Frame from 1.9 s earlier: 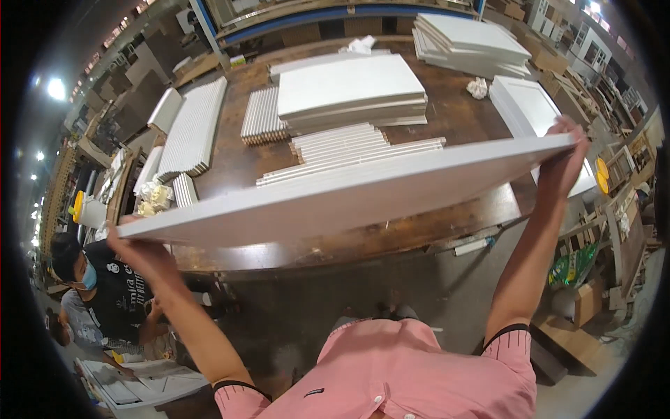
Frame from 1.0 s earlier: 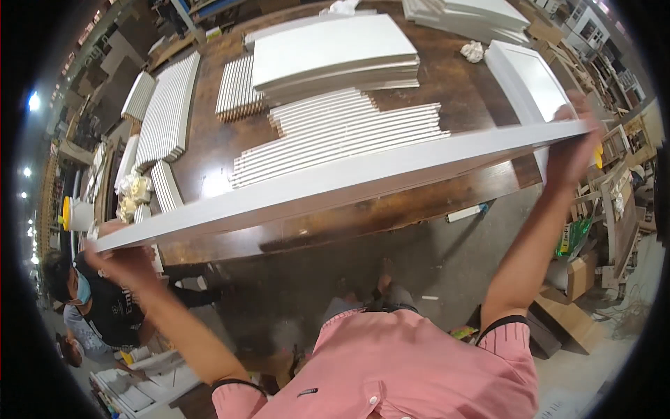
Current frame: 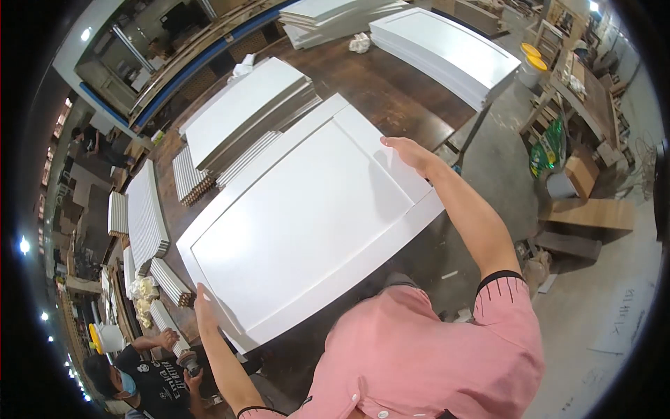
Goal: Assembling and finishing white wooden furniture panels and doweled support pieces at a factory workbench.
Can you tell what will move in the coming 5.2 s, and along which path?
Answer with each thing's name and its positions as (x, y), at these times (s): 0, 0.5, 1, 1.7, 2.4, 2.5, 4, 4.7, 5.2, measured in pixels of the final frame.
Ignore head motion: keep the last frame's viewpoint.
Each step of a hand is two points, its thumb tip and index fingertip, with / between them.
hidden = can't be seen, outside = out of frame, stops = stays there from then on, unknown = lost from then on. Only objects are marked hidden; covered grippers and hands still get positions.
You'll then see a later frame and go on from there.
white framed cabinet door panel: (309, 222) (315, 255) (309, 259) (299, 262) (298, 255) (296, 254) (320, 205) (234, 277) (240, 279)
left hand: (200, 282)/(215, 285) (226, 303)/(236, 304) (233, 317)/(243, 315) (235, 335)/(250, 331) (252, 343)/(244, 333) (252, 343)/(243, 333) (188, 315)/(168, 278) (213, 316)/(195, 285) (217, 318)/(198, 298)
right hand: (382, 138)/(379, 145) (406, 160)/(386, 167) (426, 180)/(423, 177) (424, 171)/(419, 169) (422, 179)/(417, 174) (422, 177)/(418, 172) (462, 211)/(447, 209) unknown

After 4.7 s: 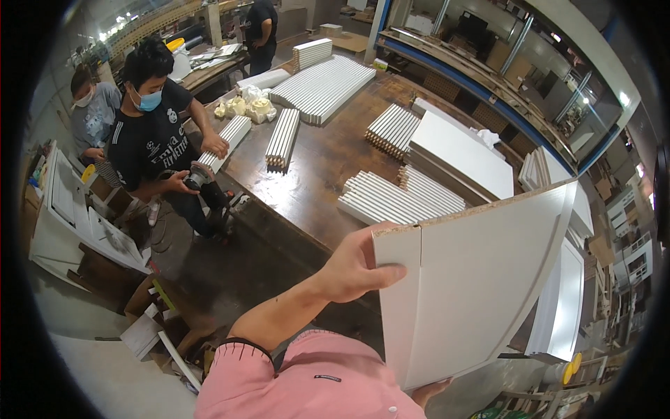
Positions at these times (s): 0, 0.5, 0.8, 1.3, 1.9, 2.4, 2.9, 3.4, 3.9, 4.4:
white framed cabinet door panel: (476, 293) (474, 298) (465, 295) (454, 289) (379, 285) (417, 234) (436, 213) (418, 206) (416, 221) (428, 218)
left hand: (402, 272)/(412, 236) (394, 273)/(400, 242) (382, 265)/(385, 239) (365, 257)/(369, 212) (226, 193)/(233, 181) (289, 117)/(286, 120) (310, 88)/(307, 90) (282, 87)/(284, 86) (355, 102)/(347, 91) (458, 158)/(443, 148)

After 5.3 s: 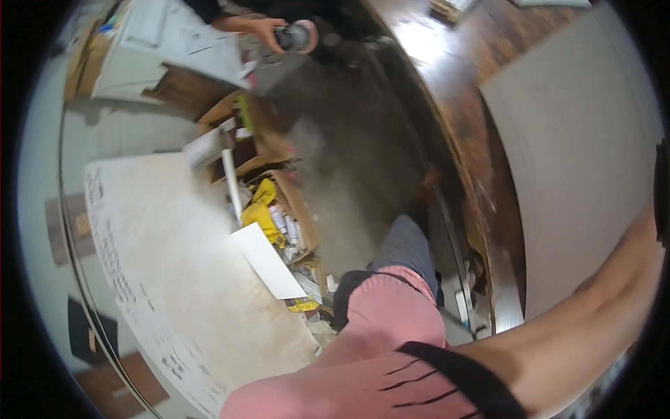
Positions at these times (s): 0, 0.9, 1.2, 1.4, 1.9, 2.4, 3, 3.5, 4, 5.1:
white framed cabinet door panel: (576, 157) (573, 218) (568, 212) (600, 268) (583, 314) (589, 297) (596, 289) (569, 177) (575, 203) (528, 246)
left hand: (654, 179)/(653, 159) (647, 200)/(643, 165) unknown
right hand: (554, 278)/(542, 262) (563, 356)/(568, 351) (565, 331)/(572, 336) (586, 346)/(587, 337) (592, 347)/(593, 332) (602, 327)/(601, 317) (580, 342)/(584, 336) (567, 350)/(570, 334) (546, 335)/(552, 319) (477, 376)/(478, 361)

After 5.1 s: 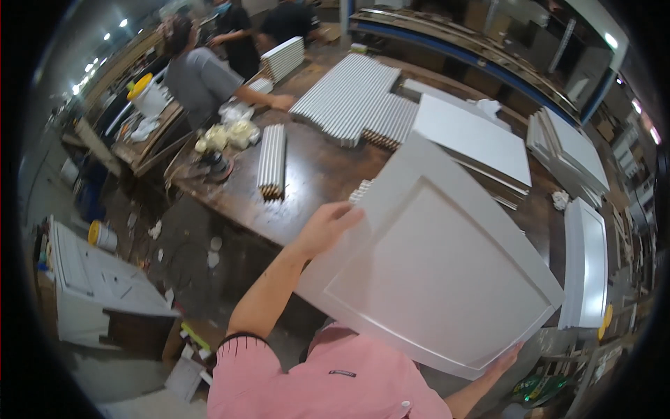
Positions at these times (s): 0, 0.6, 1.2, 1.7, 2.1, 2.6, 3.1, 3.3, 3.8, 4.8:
white framed cabinet door panel: (434, 267) (425, 283) (422, 275) (402, 268) (384, 278) (401, 233) (370, 210) (373, 213) (378, 210) (393, 203)
long white door frame strip: hidden hidden hidden hidden hidden (412, 198) (398, 168) (402, 174) (581, 62) (465, 270)
left hand: (359, 208)/(366, 211) (329, 243)/(334, 247) (327, 235)/(334, 238) (292, 247)/(299, 220) (257, 248)/(277, 250) (280, 195)/(286, 179) (307, 161)/(300, 153) (323, 163)/(302, 152) (327, 158)/(302, 153) (346, 155)/(325, 151)
right hand: (521, 342)/(512, 336) (508, 354)/(498, 352) (504, 351)/(494, 350) (511, 326)/(507, 323) (533, 293)/(537, 292) (553, 233)/(554, 247) (401, 190)/(409, 164) (335, 174)/(355, 153) (530, 36)/(546, 37) (433, 275)/(440, 242)

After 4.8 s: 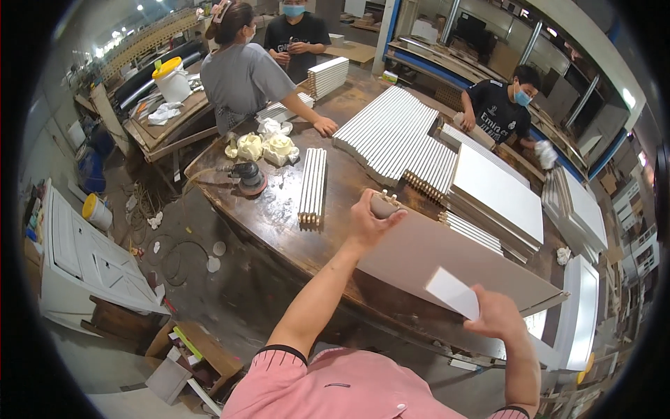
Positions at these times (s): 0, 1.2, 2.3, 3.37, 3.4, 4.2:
white framed cabinet door panel: (445, 260) (436, 270) (366, 322) (331, 320) (331, 322) (331, 295)
long white door frame strip: (492, 317) (508, 312) stops
small bundle of white doweled rails: (312, 186) (312, 186) (312, 186) (312, 186) (312, 186) (325, 175)
left hand: (407, 209)/(384, 200) (376, 250)/(375, 238) (273, 286)/(288, 291) (244, 182)/(251, 165) (245, 180)/(253, 160) (310, 187)/(323, 171)
right hand: (468, 322)/(474, 294) (428, 313)/(432, 305) (334, 350)/(331, 344) (286, 345)/(296, 347) (287, 347)/(297, 349) (286, 308)/(289, 307)

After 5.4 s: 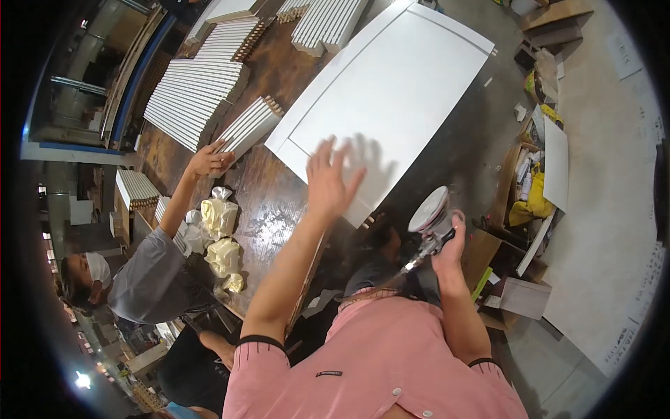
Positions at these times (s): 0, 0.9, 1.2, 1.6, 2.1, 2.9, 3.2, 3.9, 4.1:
white framed cabinet door panel: (382, 105) (373, 119) (370, 123) (371, 123) (369, 122) stops
pneumatic orbital sander: (434, 218) (380, 241) (385, 237) stops
right hand: (448, 219)/(444, 209) (395, 239)/(395, 233) (399, 236)/(399, 229) stops

